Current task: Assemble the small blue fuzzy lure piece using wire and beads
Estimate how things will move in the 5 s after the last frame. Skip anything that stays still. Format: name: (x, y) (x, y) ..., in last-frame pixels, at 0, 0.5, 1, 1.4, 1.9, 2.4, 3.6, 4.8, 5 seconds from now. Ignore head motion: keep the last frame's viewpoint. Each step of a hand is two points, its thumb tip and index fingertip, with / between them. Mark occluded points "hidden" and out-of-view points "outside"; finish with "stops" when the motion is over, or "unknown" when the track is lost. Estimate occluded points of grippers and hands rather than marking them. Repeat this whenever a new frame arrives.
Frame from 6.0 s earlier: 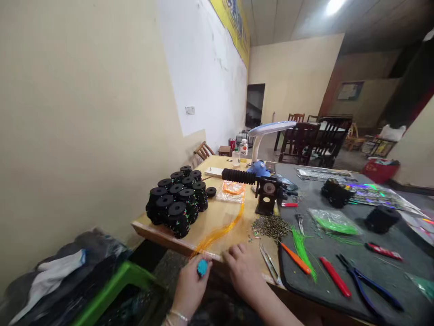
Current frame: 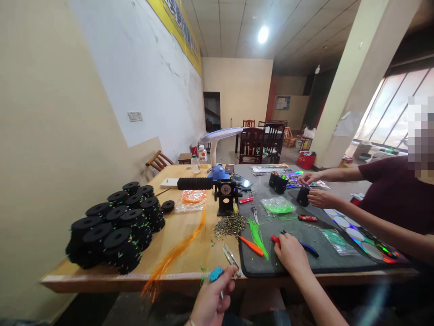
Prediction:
red lighter: (276, 240) (255, 274) (251, 276) (250, 285) (245, 288) (244, 288) (269, 261) (281, 247) (281, 247)
left hand: (232, 268)/(235, 271) (236, 267)/(238, 270) (239, 275)/(239, 274) (234, 269)/(237, 268) (237, 268)/(236, 269) (235, 268)/(235, 268) (235, 270)/(233, 273) (239, 273)/(238, 277) (238, 273)/(238, 277)
right hand: (279, 242)/(278, 246) (243, 271)/(240, 284) (239, 273)/(238, 279) (251, 263)/(238, 293) (241, 264)/(238, 291) (239, 264)/(235, 290) (269, 252)/(265, 255) (239, 273)/(240, 287) (238, 274)/(242, 289)

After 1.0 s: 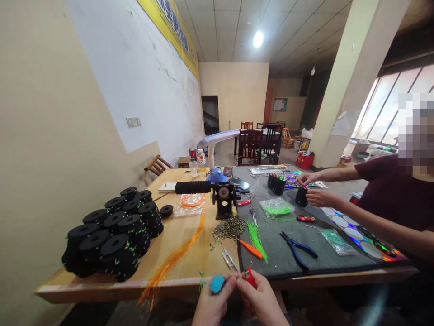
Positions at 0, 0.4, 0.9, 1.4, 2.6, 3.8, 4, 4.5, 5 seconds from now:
small blue fuzzy lure piece: (217, 284) (215, 280) (215, 279) (215, 279) (216, 279) (217, 283) (218, 285) (212, 289) (174, 303)
red lighter: (250, 279) (248, 288) (243, 291) (242, 291) (268, 263) (280, 248) stops
left hand: (237, 277)/(237, 277) (232, 271)/(235, 271) (235, 271)/(234, 271) (234, 271)/(233, 271) (234, 273)/(232, 276) (237, 275)/(236, 279) (237, 276)/(237, 280) (231, 281)/(231, 288) (197, 290)/(198, 297)
right hand: (237, 275)/(236, 282) (249, 265)/(237, 296) (239, 267)/(237, 294) (237, 267)/(234, 293) (268, 254)/(264, 257) (237, 275)/(239, 290) (236, 277)/(240, 292) (231, 281)/(236, 295) (221, 291)/(226, 303)

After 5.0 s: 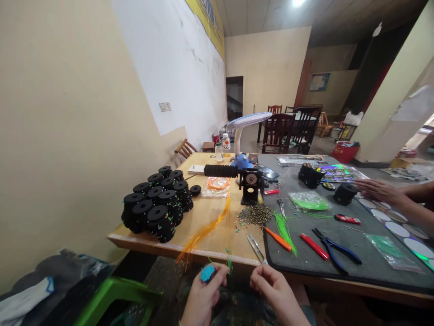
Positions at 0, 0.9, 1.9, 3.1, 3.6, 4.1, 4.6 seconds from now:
small blue fuzzy lure piece: (207, 273) (240, 254) (246, 255) stops
red lighter: (315, 246) (310, 238) (279, 270) (275, 274) stops
left hand: (228, 268)/(228, 272) (260, 253)/(257, 259) (267, 255)/(263, 256) stops
right hand: (250, 274)/(254, 285) (307, 242)/(302, 242) (272, 249)/(271, 276) (270, 250)/(267, 280) (274, 251)/(268, 281) (271, 249)/(266, 278) (272, 251)/(268, 282)

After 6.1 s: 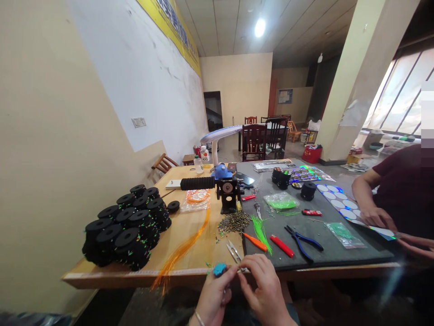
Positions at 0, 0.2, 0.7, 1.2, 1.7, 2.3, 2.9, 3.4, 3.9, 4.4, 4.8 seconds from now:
red lighter: (281, 245) (281, 245) (281, 245) (281, 245) (277, 240) (270, 259) (269, 267) (253, 281) stops
right hand: (243, 273)/(239, 269) (244, 273)/(241, 273) (245, 273)/(243, 276) (247, 273)/(245, 271) (283, 242)/(282, 245) (267, 262)/(263, 257) (264, 266)/(259, 271) (252, 258)/(250, 292) (252, 256)/(249, 292) stops

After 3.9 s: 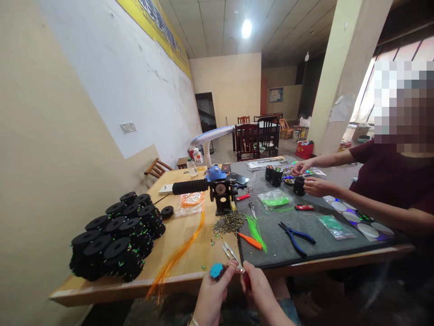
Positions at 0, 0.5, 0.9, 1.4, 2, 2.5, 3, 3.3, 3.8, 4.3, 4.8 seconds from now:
small blue fuzzy lure piece: (216, 271) (217, 271) (217, 271) (214, 270) (215, 271) (217, 272) (217, 273) (216, 273) (212, 273) (166, 305) (177, 303)
red lighter: (246, 281) (245, 279) (245, 279) (253, 273) (271, 239) (280, 241) stops
left hand: (235, 267)/(235, 265) (236, 267)/(235, 265) (236, 266)/(235, 266) (233, 266)/(234, 268) (233, 269)/(232, 272) (235, 268)/(234, 269) (236, 269)/(236, 269) (237, 269)/(235, 271) (233, 268)/(233, 269) (187, 290)/(186, 296) (196, 290)/(195, 296)
right hand: (245, 255)/(244, 291) (244, 254)/(242, 290) (243, 255)/(242, 290) (253, 254)/(250, 281) (271, 239)/(271, 235) (243, 275)/(239, 269) (241, 271)/(238, 273) (241, 272)/(238, 275) (241, 274)/(238, 276) (235, 282)/(230, 280) (221, 284)/(219, 284)

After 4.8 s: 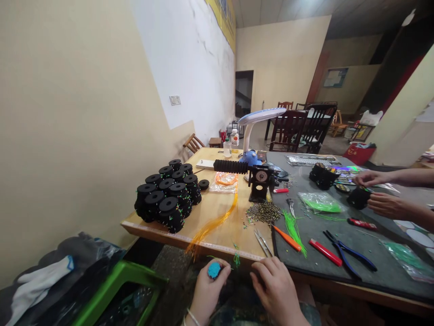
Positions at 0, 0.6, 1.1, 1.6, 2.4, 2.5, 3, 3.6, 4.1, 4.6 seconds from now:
small blue fuzzy lure piece: (214, 270) (215, 274) (242, 256) (238, 250) (238, 250) (237, 250) (230, 241) stops
left hand: (233, 266)/(229, 270) (231, 268)/(232, 272) (255, 254)/(258, 258) (256, 249)/(253, 251) (254, 249)/(252, 251) (254, 249)/(251, 251) (248, 244)/(245, 244) (250, 244)/(245, 245) (249, 245)/(246, 240) (249, 245)/(245, 238)
right hand: (256, 271)/(253, 270) (247, 261)/(247, 269) (267, 249)/(267, 257) (270, 249)/(268, 252) (261, 234)/(258, 238) (262, 234)/(259, 238) (250, 250)/(253, 261) (251, 253)/(252, 263) (249, 253)/(252, 263) (247, 252)/(251, 261)

